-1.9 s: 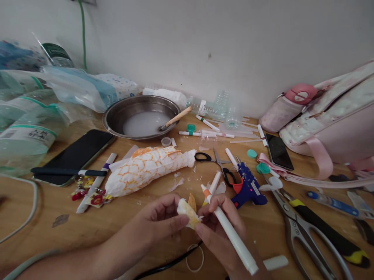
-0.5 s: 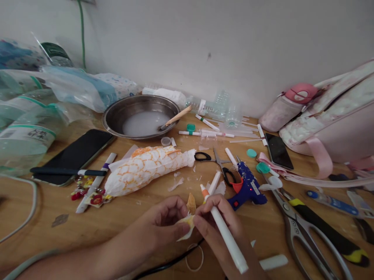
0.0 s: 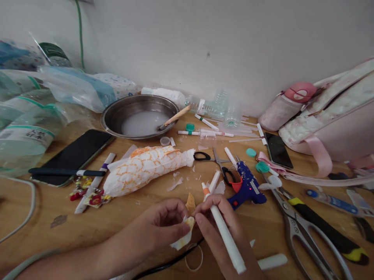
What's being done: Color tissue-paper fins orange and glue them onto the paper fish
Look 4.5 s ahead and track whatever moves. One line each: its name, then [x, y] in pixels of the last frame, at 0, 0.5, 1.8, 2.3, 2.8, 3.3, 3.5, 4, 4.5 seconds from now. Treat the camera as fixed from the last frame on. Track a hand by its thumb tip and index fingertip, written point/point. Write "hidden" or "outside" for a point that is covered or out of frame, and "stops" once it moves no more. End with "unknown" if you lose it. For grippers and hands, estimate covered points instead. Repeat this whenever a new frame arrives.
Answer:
white marker with orange band: [223, 228] [220, 231] [221, 229] [245, 235] [243, 244] [243, 244] [243, 245] [241, 240] [243, 236]
white and pale orange tissue-paper fin: [184, 233] [184, 228] [183, 226] [182, 222] [181, 222] [180, 224] [181, 226] [183, 221] [184, 224]
left hand: [198, 224]/[186, 226] [193, 217]/[182, 217] [191, 215]/[183, 221] [190, 210]/[182, 216] [191, 213]/[182, 217] [191, 210]/[182, 214] [192, 213]/[183, 217] [191, 215]/[186, 215] [194, 218]/[187, 217]
right hand: [196, 215]/[201, 216] [188, 222]/[201, 216] [195, 219]/[198, 216] [212, 227]/[206, 219] [210, 232]/[202, 229] [207, 233]/[200, 225] [208, 234]/[200, 226] [208, 232]/[200, 223] [210, 227]/[204, 220]

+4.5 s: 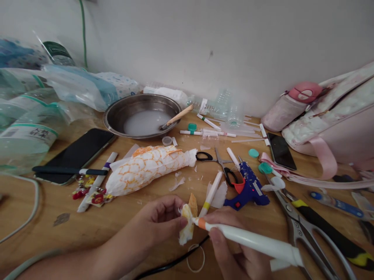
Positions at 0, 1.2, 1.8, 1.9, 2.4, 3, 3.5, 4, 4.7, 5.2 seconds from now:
white marker with orange band: [247, 239] [243, 237] [239, 242] [236, 245] [238, 252] [239, 251] [245, 249] [239, 252] [234, 248] [232, 248]
left hand: [197, 219]/[189, 218] [195, 217]/[187, 215] [194, 217]/[189, 214] [193, 215]/[187, 215] [192, 213]/[182, 217] [194, 215]/[189, 219] [195, 213]/[189, 219] [192, 214]/[182, 220] stops
right hand: [213, 228]/[207, 222] [214, 229]/[206, 227] [206, 231]/[199, 221] [205, 234]/[198, 222] [205, 235]/[197, 226] [207, 236]/[200, 225] [210, 235]/[203, 221] [208, 238]/[198, 229] [206, 236]/[196, 226] [200, 236]/[193, 225]

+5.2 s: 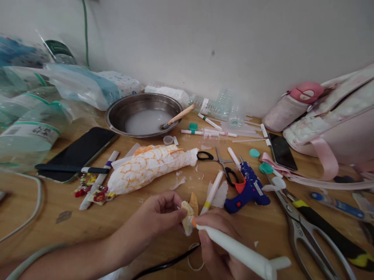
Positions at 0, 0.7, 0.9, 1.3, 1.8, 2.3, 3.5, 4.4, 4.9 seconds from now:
white marker with orange band: [233, 247] [233, 254] [233, 252] [234, 252] [236, 253] [237, 251] [236, 254] [230, 256] [235, 251]
right hand: [202, 234]/[195, 224] [203, 237]/[194, 229] [203, 235]/[195, 227] [203, 235]/[196, 228] [206, 237]/[196, 228] [208, 235]/[198, 228] [209, 237]/[200, 231] [205, 241]/[195, 234] [207, 236]/[198, 229]

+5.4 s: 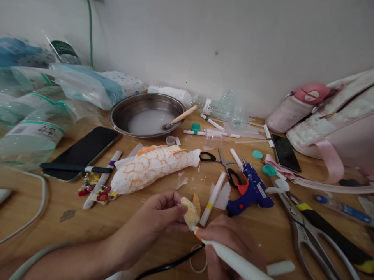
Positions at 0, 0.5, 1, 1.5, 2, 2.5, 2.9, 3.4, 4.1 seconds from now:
white marker with orange band: [233, 259] [238, 257] [232, 258] [234, 258] [237, 257] [248, 250] [233, 256] [238, 254] [238, 253]
white and pale orange tissue-paper fin: [190, 213] [190, 214] [190, 215] [190, 212] [190, 214] [190, 217] [191, 218] [191, 219] [193, 223]
left hand: [194, 205]/[184, 211] [194, 205]/[184, 211] [196, 207]/[185, 212] [195, 205]/[185, 210] [193, 206]/[186, 211] [194, 206]/[188, 213] [194, 208]/[187, 214] [194, 208]/[188, 213] [202, 215]/[189, 219]
right hand: [207, 241]/[198, 235] [213, 239]/[202, 232] [209, 239]/[199, 232] [211, 240]/[200, 235] [212, 241]/[203, 234] [214, 236]/[205, 226] [211, 239]/[202, 234] [214, 236]/[204, 228] [210, 238]/[201, 228]

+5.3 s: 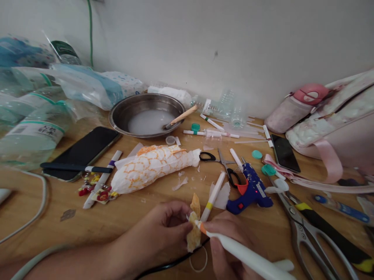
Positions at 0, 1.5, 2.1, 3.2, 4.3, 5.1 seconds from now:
white marker with orange band: [242, 252] [244, 247] [243, 256] [241, 242] [246, 253] [239, 255]
white and pale orange tissue-paper fin: [193, 232] [191, 215] [192, 218] [194, 230] [193, 233] [192, 242]
left hand: [205, 226]/[198, 226] [196, 209]/[187, 211] [195, 216]/[187, 213] [203, 226]/[199, 219] [201, 231]/[199, 219] [197, 236]/[199, 217]
right hand: [213, 237]/[205, 227] [219, 238]/[210, 230] [215, 239]/[206, 234] [212, 234]/[204, 226] [215, 238]/[206, 232] [208, 240]/[201, 236]

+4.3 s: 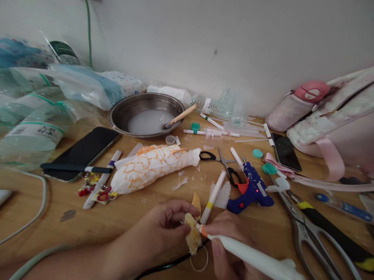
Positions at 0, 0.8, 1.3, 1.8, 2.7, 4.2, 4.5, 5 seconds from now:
white marker with orange band: [247, 253] [240, 255] [243, 258] [242, 260] [240, 262] [238, 244] [229, 255] [227, 255]
white and pale orange tissue-paper fin: [193, 233] [192, 242] [191, 239] [191, 237] [191, 229] [195, 211] [194, 214] [194, 216]
left hand: [201, 231]/[199, 219] [198, 236]/[199, 217] [202, 234]/[198, 213] [202, 229]/[197, 212] [198, 222]/[195, 209] [201, 217]/[201, 218] [201, 220]/[205, 223] [201, 223]/[206, 229]
right hand: [215, 238]/[206, 231] [209, 240]/[201, 236] [209, 243]/[201, 241] unknown

